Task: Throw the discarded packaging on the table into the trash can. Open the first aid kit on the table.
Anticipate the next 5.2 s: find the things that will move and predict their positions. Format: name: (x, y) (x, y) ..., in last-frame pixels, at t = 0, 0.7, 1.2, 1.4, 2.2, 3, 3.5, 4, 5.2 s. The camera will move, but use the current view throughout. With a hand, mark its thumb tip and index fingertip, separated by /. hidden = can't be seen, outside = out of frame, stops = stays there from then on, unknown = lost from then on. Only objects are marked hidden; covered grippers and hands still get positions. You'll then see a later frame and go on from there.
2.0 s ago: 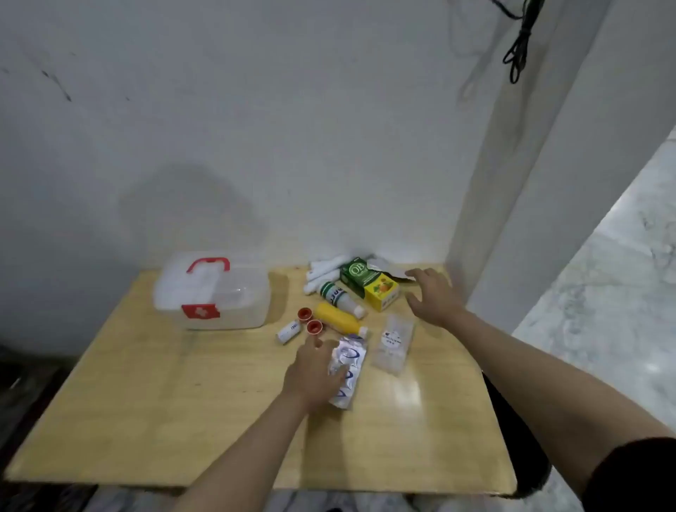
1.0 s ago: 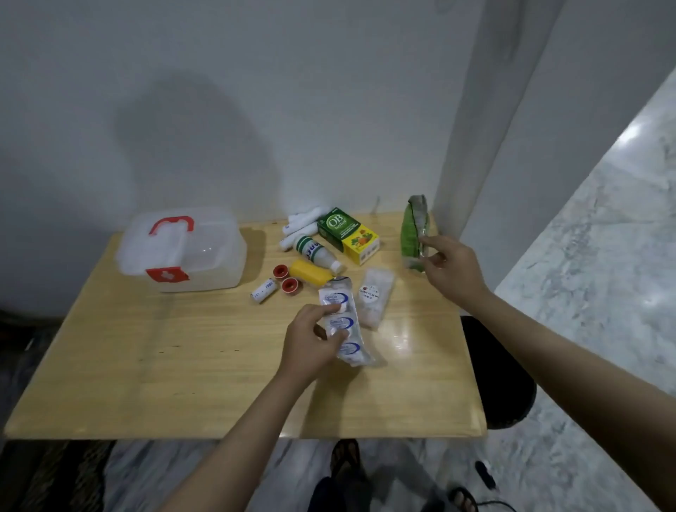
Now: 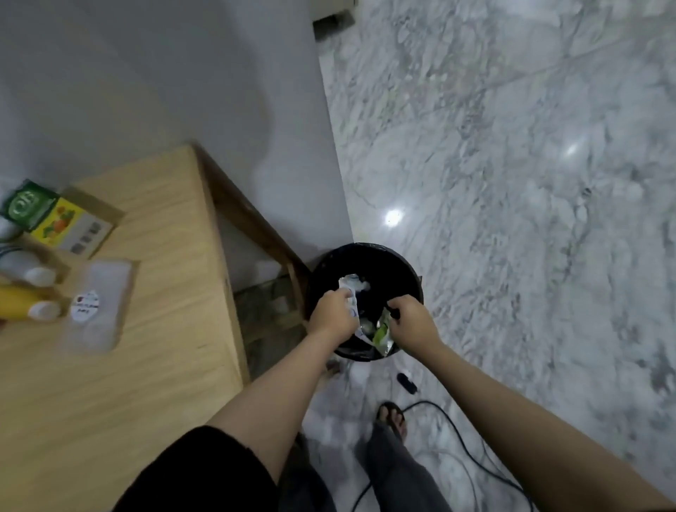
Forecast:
green foil wrapper: (382, 333) (367, 289) hidden hidden hidden hidden hidden hidden hidden
green and yellow medicine box: (57, 220) (57, 220) (57, 220) (57, 220) (57, 220) (57, 220) (57, 220) (57, 220) (16, 210)
left hand: (350, 312)/(352, 290) (364, 314)/(346, 289) (85, 351)/(73, 318) outside outside outside outside outside outside
right hand: (394, 315)/(390, 310) (388, 308)/(391, 296) (154, 312)/(160, 289) outside outside outside outside outside outside

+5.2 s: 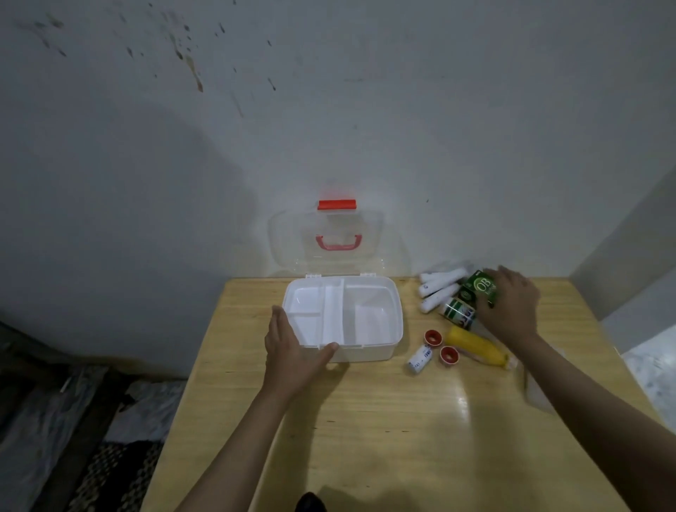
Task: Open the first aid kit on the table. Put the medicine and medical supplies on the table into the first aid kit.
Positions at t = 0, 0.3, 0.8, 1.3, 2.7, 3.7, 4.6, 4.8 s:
green and yellow medicine box: (486, 288) (492, 297) (448, 283) (357, 312) (351, 310) stops
clear flat plastic case with label: (541, 387) (541, 387) (541, 387) (541, 387) (541, 387) (525, 326) (353, 297) (349, 301)
right hand: (478, 293)/(484, 277) (494, 318)/(502, 290) (454, 310)/(458, 273) (366, 320)/(358, 294) (354, 307)/(356, 286) (511, 349)/(525, 337) (373, 307)/(355, 296) (362, 310)/(343, 300)

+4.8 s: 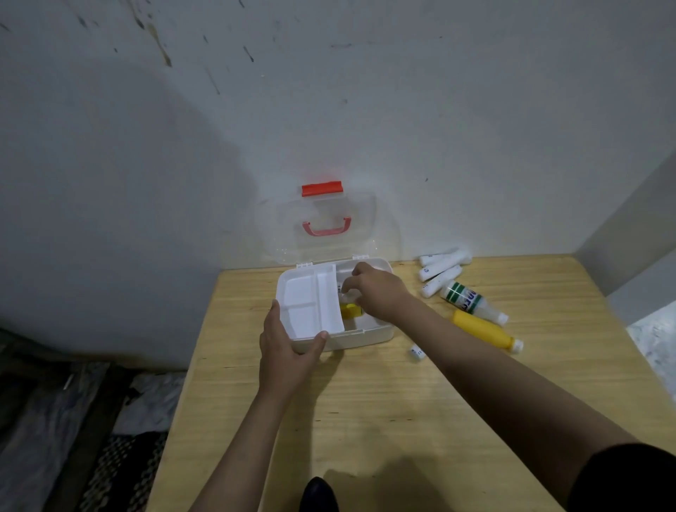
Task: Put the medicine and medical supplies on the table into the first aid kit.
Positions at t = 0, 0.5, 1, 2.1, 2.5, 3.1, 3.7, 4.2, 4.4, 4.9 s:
yellow bottle with white cap: (485, 330) (485, 330) (485, 330) (466, 300) (378, 298) stops
bunch of white gauze rolls: (444, 272) (444, 272) (444, 272) (444, 272) (444, 272) (444, 272) (430, 277) (431, 278) (430, 269) (379, 265)
right hand: (361, 298)/(342, 289) (345, 301)/(341, 282) (351, 298)/(340, 277) (497, 297)/(495, 289) (381, 285)/(379, 266) (400, 286)/(404, 266) (429, 293)/(421, 277) (429, 293)/(425, 284) (430, 282)/(428, 272) (390, 264)/(381, 253)

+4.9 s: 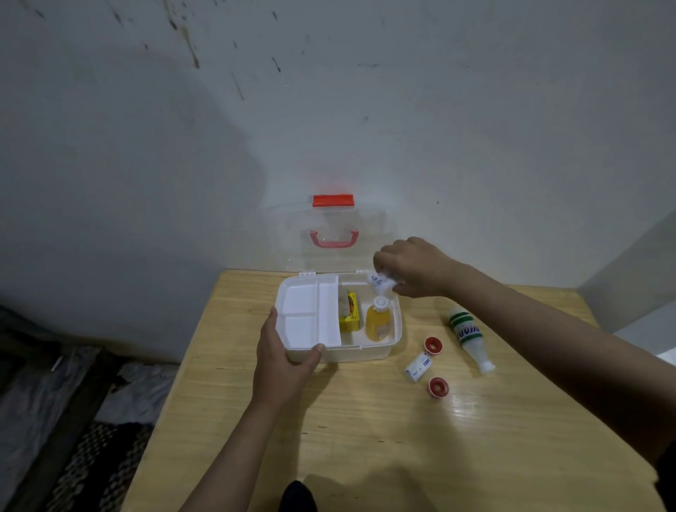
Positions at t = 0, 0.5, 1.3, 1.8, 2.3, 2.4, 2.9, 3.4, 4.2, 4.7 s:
bunch of white gauze rolls: (383, 283) (381, 290) (376, 288) (376, 283) (376, 284) (375, 286) (362, 290) (362, 290) (373, 286) (370, 286)
right hand: (393, 282)/(385, 270) (379, 296)/(376, 284) (385, 291)/(380, 275) (379, 296)/(388, 268) (386, 288)/(382, 271) (391, 286)/(382, 277) (380, 285)/(371, 275) (372, 287)/(355, 279) (391, 290)/(374, 275) (467, 369)/(482, 347)

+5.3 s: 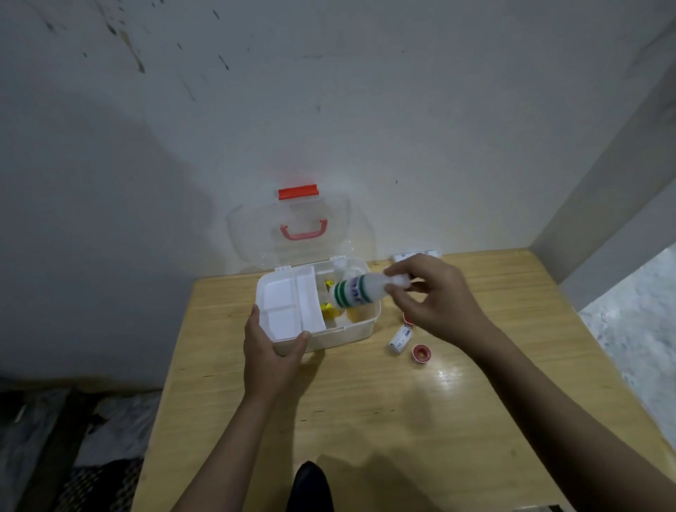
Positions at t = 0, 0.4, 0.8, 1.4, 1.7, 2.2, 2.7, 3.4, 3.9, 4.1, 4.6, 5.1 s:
white bottle with green label: (367, 288) (336, 314) stops
pair of red tape rolls: (416, 340) (416, 340) (416, 340) (413, 316) (412, 313) (419, 284) (272, 286) (278, 289) stops
long white gauze roll: (416, 255) (416, 255) (416, 255) (416, 255) (416, 255) (416, 255) (416, 255) (416, 255) (409, 261) (408, 258) (294, 272) (304, 297)
right hand: (389, 286)/(388, 272) (338, 307)/(329, 297) (394, 312)/(398, 295) (406, 335)/(409, 294) (408, 326)/(405, 289) (406, 287)/(407, 270) (273, 290)/(273, 281) (358, 245)/(358, 244) (423, 268)/(420, 261) (415, 263)/(421, 259) (297, 276)/(304, 270) (396, 276)/(395, 272)

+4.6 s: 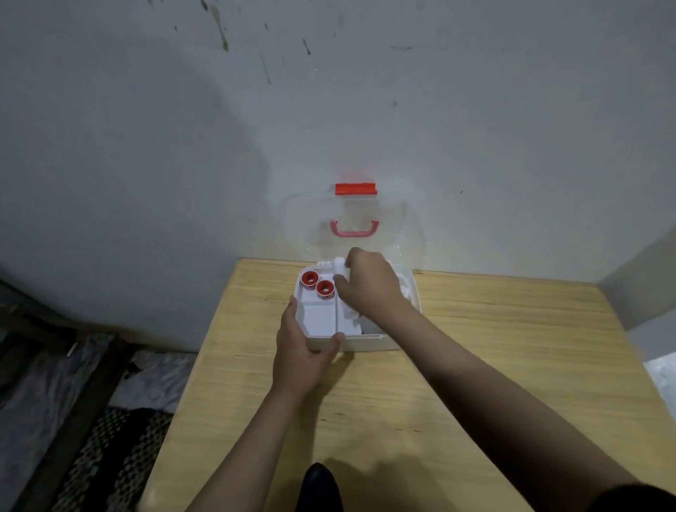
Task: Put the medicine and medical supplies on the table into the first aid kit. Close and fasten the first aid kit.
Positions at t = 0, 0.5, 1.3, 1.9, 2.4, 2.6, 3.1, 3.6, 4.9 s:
translucent first aid kit with red handle: (356, 305) (356, 305) (356, 305) (356, 305) (359, 303) (359, 302) (357, 303) (356, 304) (359, 278)
long white gauze roll: (340, 270) (338, 300) stops
short white bandage roll: (430, 337) (430, 337) (320, 303) (316, 320) stops
left hand: (343, 334)/(297, 296) (342, 335)/(295, 297) (343, 334)/(296, 297) (343, 336)/(300, 298) (342, 335)/(300, 295) (342, 336)/(302, 295) (309, 300)/(293, 292) (317, 306)/(325, 285) (321, 274)/(330, 257)
right hand: (340, 274)/(348, 270) (445, 292)/(445, 288) (326, 301)/(322, 287) (372, 233)/(383, 214) (421, 197)/(421, 201) (411, 227)/(412, 216) (397, 329)/(399, 304) (367, 308)/(384, 285) (358, 306)/(393, 260)

